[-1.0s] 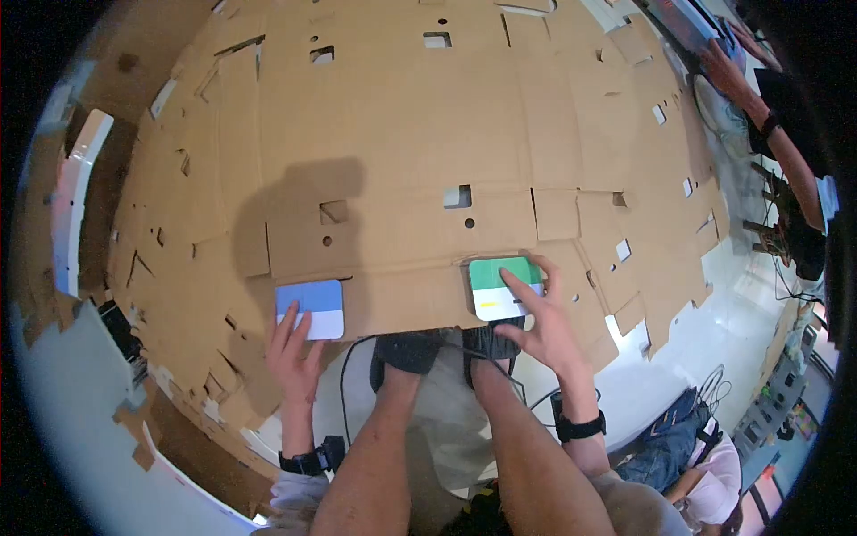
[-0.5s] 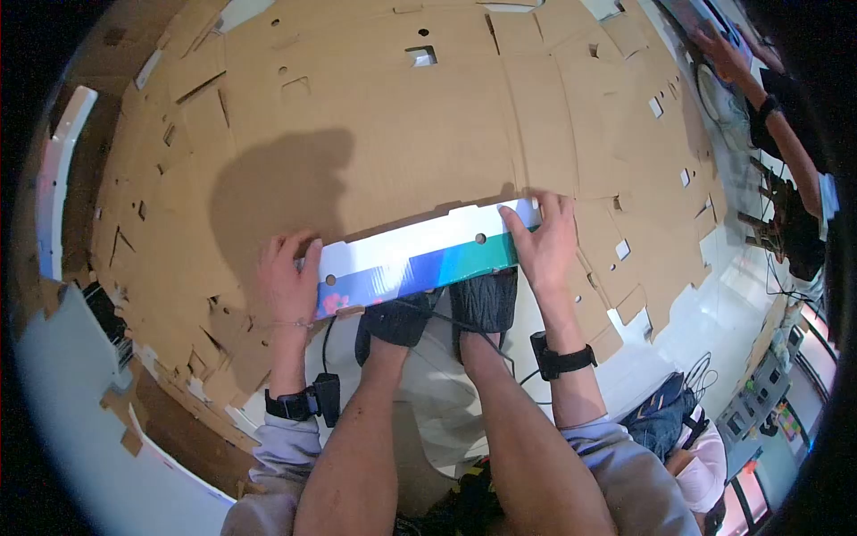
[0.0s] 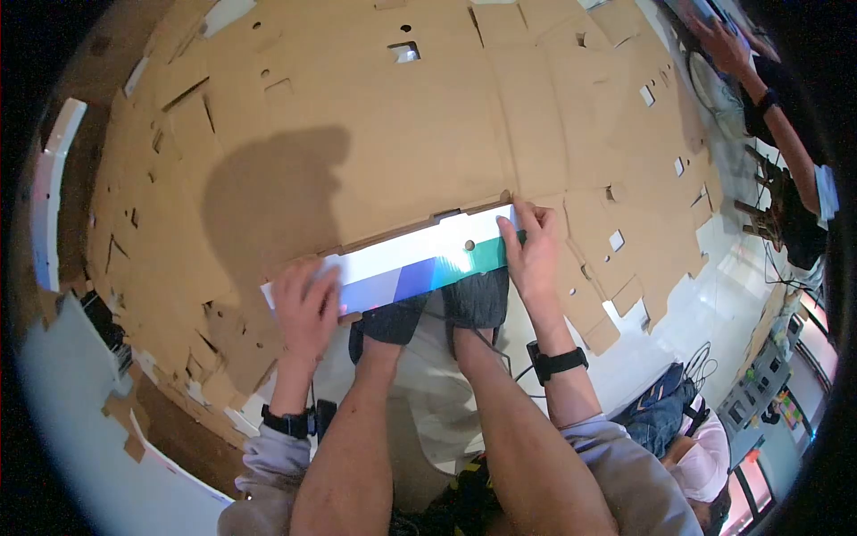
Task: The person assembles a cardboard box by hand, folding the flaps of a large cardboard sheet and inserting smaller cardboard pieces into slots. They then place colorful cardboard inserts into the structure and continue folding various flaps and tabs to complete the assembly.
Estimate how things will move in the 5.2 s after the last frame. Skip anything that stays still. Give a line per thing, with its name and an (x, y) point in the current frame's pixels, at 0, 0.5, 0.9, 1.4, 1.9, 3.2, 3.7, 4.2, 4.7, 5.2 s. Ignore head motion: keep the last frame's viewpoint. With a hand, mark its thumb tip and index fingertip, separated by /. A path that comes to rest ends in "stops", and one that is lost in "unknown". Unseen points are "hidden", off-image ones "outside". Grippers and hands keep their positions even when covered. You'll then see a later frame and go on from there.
left hand: (341, 293)/(329, 266) (375, 307)/(356, 260) (353, 252)/(328, 238) (348, 188)/(315, 185) (348, 189)/(316, 189) (343, 285)/(313, 248) (218, 316)/(221, 310) (207, 309)/(198, 296) (216, 242)/(176, 241) (207, 246)/(161, 237)
right hand: (503, 224)/(518, 201) (449, 279)/(444, 214) (413, 233)/(448, 204) (453, 149)/(465, 146) (568, 202)/(558, 197) (585, 159)/(582, 159) (568, 207)/(543, 229) (588, 218)/(588, 210) (551, 154)/(599, 136) (553, 145)/(598, 126)

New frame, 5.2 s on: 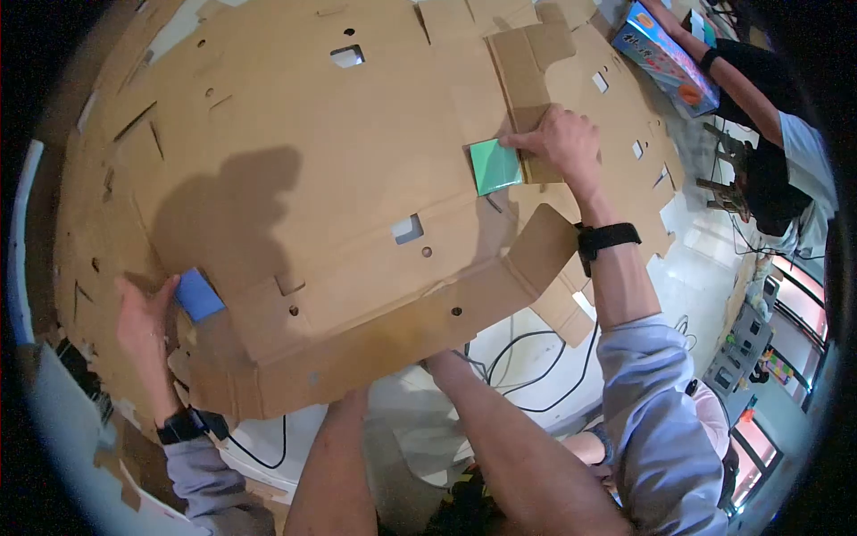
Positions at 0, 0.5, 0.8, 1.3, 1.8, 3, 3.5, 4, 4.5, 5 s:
large die-cut cardboard box sheet with colorful printed flaps: (316, 163) (323, 162) (321, 163) (323, 160) (330, 200) (325, 198) (311, 215) (347, 212) (347, 203) (349, 205)
left hand: (169, 282)/(124, 277) (187, 273)/(166, 236) (194, 282)/(159, 231) (192, 277)/(169, 234) (188, 303)/(174, 271) (154, 228)/(152, 210) (166, 273)/(152, 234) (171, 199)/(165, 165) (132, 104)/(151, 105) (213, 64)/(189, 46)
right hand: (508, 144)/(553, 121) (508, 132)/(510, 138) (486, 156)/(502, 138) (487, 158)/(503, 129) (529, 202)/(528, 172) (474, 84)/(483, 76) (448, 89)/(477, 59) (497, 128)/(512, 106) (536, 26)/(524, 40) (433, 22)/(453, 0)

